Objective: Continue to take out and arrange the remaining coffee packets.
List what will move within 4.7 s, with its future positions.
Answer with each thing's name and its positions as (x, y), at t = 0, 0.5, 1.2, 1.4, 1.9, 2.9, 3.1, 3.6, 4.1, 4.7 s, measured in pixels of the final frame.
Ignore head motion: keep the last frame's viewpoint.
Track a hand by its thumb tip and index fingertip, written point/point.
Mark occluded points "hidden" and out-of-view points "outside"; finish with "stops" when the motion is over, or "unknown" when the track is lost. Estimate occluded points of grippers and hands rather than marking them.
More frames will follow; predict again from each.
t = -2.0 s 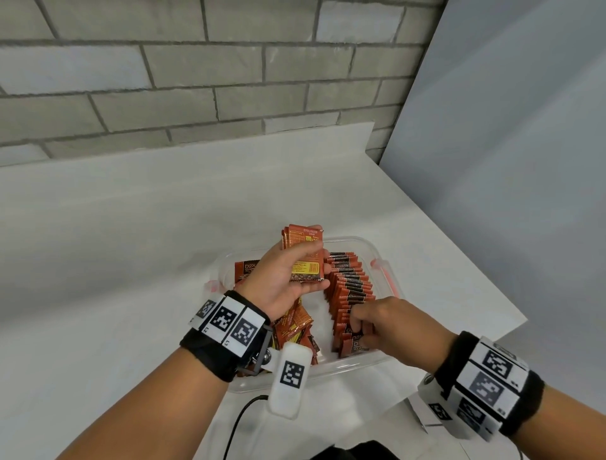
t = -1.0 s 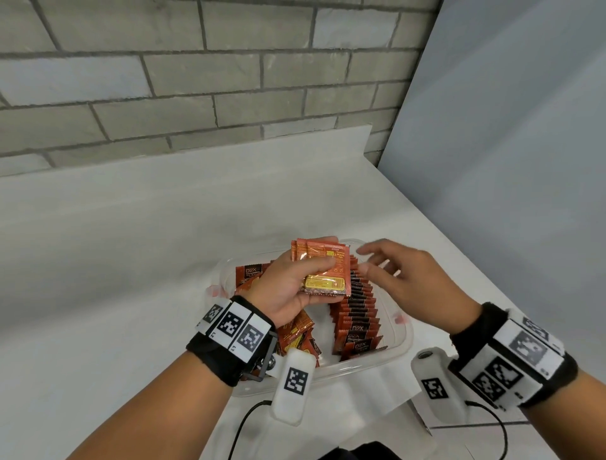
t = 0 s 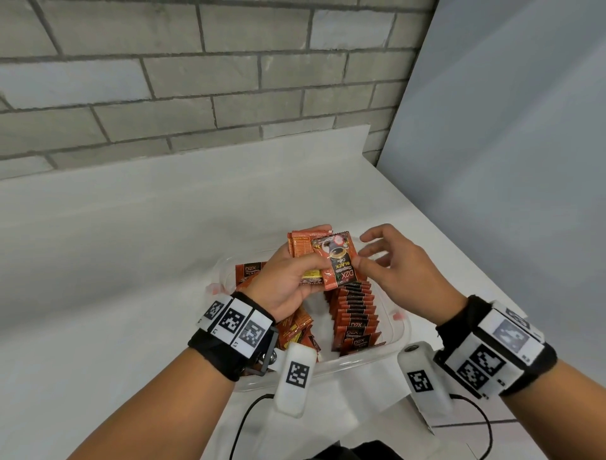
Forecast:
stack of orange coffee packets: (307, 251) (310, 255) (301, 258) (303, 258) (306, 260) (309, 267) (299, 259) (308, 261) (312, 266) (311, 269)
red coffee packet: (338, 260) (345, 272) (359, 342) (358, 343) (354, 346) (357, 346) (357, 346) (357, 346) (357, 346) hidden
red coffee packet: hidden hidden hidden hidden hidden (339, 237) (329, 260) (336, 261) (370, 266) (364, 339)
left hand: (334, 263)/(337, 229) (339, 274)/(339, 240) (316, 248)/(320, 244) (317, 248)/(321, 245) (321, 251)/(327, 251) (317, 237)/(333, 244) (326, 260)/(332, 242) (338, 268)/(342, 246) (330, 249)/(338, 243) (324, 251)/(334, 245)
right hand: (350, 258)/(358, 241) (359, 263)/(354, 252) (366, 328)/(356, 331) (365, 331)/(358, 335) (368, 332)/(363, 339) (353, 252)/(364, 252) (337, 292)/(340, 277) (345, 269)/(344, 251) (381, 255)/(365, 249) (367, 331)/(354, 335)

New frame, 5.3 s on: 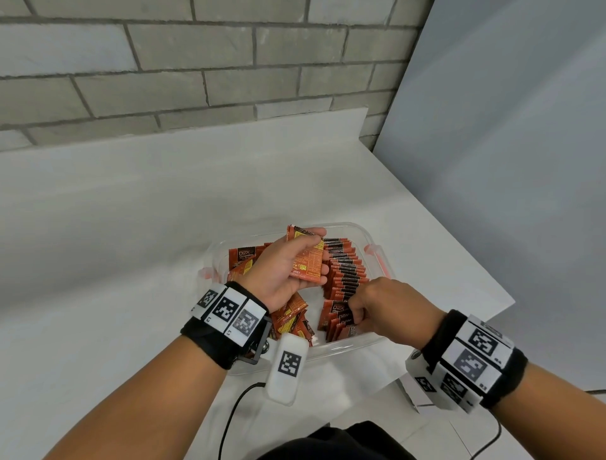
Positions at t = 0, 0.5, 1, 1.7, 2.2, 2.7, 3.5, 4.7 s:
stack of orange coffee packets: (307, 255) (307, 257) (304, 267) (316, 287) (317, 287) (319, 287) (318, 283) (318, 276)
left hand: (320, 238)/(331, 233) (321, 242)/(331, 236) (325, 252)/(324, 250) (335, 272)/(335, 274) (338, 277)/(338, 283) (339, 269)/(341, 272) (333, 260)/(335, 263) (330, 252)/(335, 255)
right hand: (358, 321)/(355, 324) (360, 324)/(355, 323) (367, 286)/(356, 290) (361, 296)/(363, 291) (359, 295)/(354, 290) (357, 290)/(354, 278) (353, 280)/(352, 265) (350, 282)/(347, 263)

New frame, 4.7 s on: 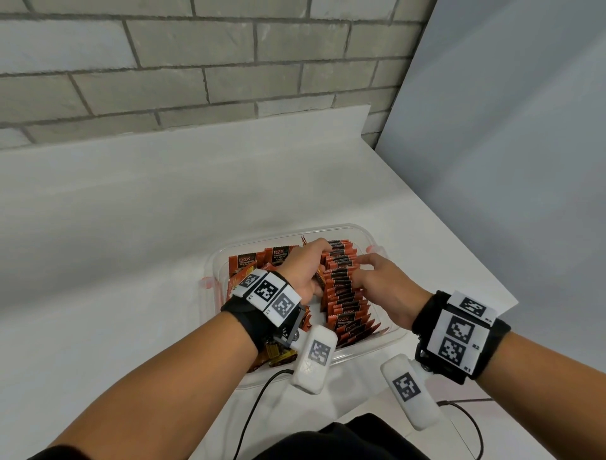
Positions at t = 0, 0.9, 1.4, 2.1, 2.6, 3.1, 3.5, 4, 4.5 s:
stack of orange coffee packets: (319, 277) (318, 279) (316, 280) (317, 278) (318, 285) (326, 297) (325, 297) (326, 295) (324, 307)
left hand: (332, 252)/(336, 255) (315, 260)/(323, 256) (315, 261)/(322, 258) (316, 268)/(324, 262) (319, 278)/(331, 278) (330, 286)/(334, 289) (330, 286)/(332, 285) (331, 288)/(331, 290) (327, 301)/(325, 298)
right hand: (352, 283)/(349, 263) (351, 285)/(353, 267) (354, 286)/(338, 276) (353, 282)/(338, 268) (343, 265)/(342, 275) (339, 275)/(338, 291) (339, 272)/(338, 291) (340, 267)/(343, 284) (351, 260)/(357, 276)

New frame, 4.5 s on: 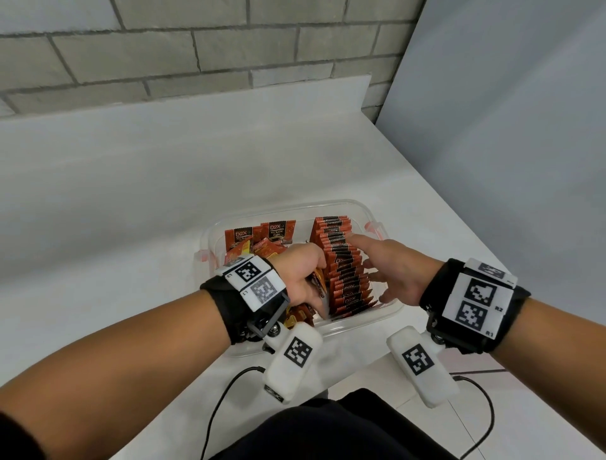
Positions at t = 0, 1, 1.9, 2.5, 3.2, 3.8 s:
stack of orange coffee packets: (319, 281) (325, 286) (322, 284) (319, 265) (318, 256) (247, 200)
row of upright red coffee packets: (343, 266) (344, 265) (344, 266) (344, 263) (344, 262) (329, 284)
left hand: (322, 275)/(320, 272) (328, 275)/(342, 267) (325, 273)/(339, 264) (318, 255)/(331, 245) (325, 244)/(332, 238) (256, 198)/(271, 179)
right hand: (346, 233)/(352, 251) (339, 239)/(338, 263) (344, 228)/(339, 251) (345, 222)/(337, 244) (341, 212)/(351, 230) (343, 212)/(352, 214)

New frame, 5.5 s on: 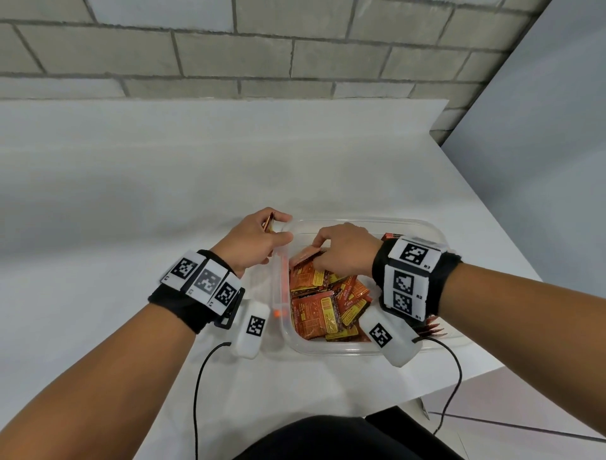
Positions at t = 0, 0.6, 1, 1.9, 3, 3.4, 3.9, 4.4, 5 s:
stack of orange coffee packets: (269, 224) (268, 223) (268, 223) (358, 226) (270, 234) (274, 232) (273, 231) (274, 228) (388, 229)
pile of loose orange coffee packets: (325, 302) (325, 302) (325, 302) (325, 302) (324, 299) (327, 299) (330, 300) (348, 305) (348, 305)
small bunch of orange coffee packets: (306, 259) (308, 268) (309, 265) (362, 219) hidden hidden hidden hidden hidden
left hand: (292, 230)/(292, 217) (293, 229)/(293, 216) (293, 230)/(293, 217) (381, 226)/(386, 211) (276, 233)/(291, 219) (282, 233)/(293, 217) (278, 229)/(294, 219) (284, 227)/(294, 214) (407, 224)/(417, 222)
right hand: (311, 261)/(314, 250) (307, 272)/(315, 262) (313, 273)/(310, 260) (358, 225)/(351, 198) (320, 232)/(336, 251) (323, 236)/(337, 257) (340, 254)/(350, 275) (351, 238)/(357, 249) (408, 234)/(404, 206)

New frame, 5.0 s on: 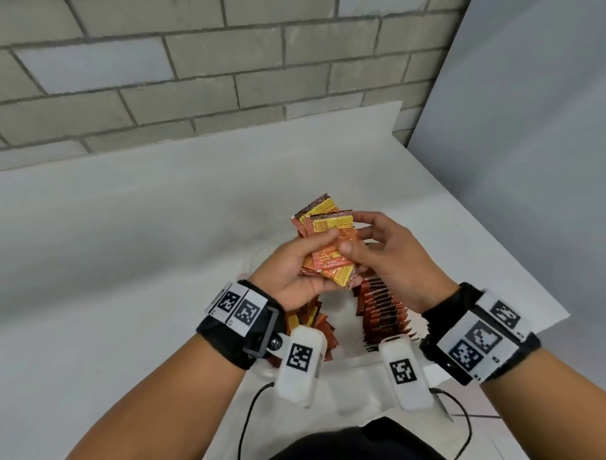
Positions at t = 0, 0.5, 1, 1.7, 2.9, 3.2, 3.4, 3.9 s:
stack of orange coffee packets: (327, 242) (357, 271) (347, 263) (340, 252) (321, 247) (319, 250) (323, 243) (323, 243)
left hand: (342, 234)/(355, 230) (361, 280)/(367, 267) (335, 268)/(350, 246) (326, 248)/(342, 237) (333, 238)/(340, 235) (336, 238)/(343, 235) (340, 238)/(345, 232) (336, 233)/(346, 229)
right hand: (340, 245)/(343, 216) (384, 258)/(373, 249) (375, 260)/(366, 246) (366, 253)/(360, 230) (302, 287)/(316, 191) (307, 287)/(306, 196) (307, 281)/(308, 188) (311, 274)/(307, 187)

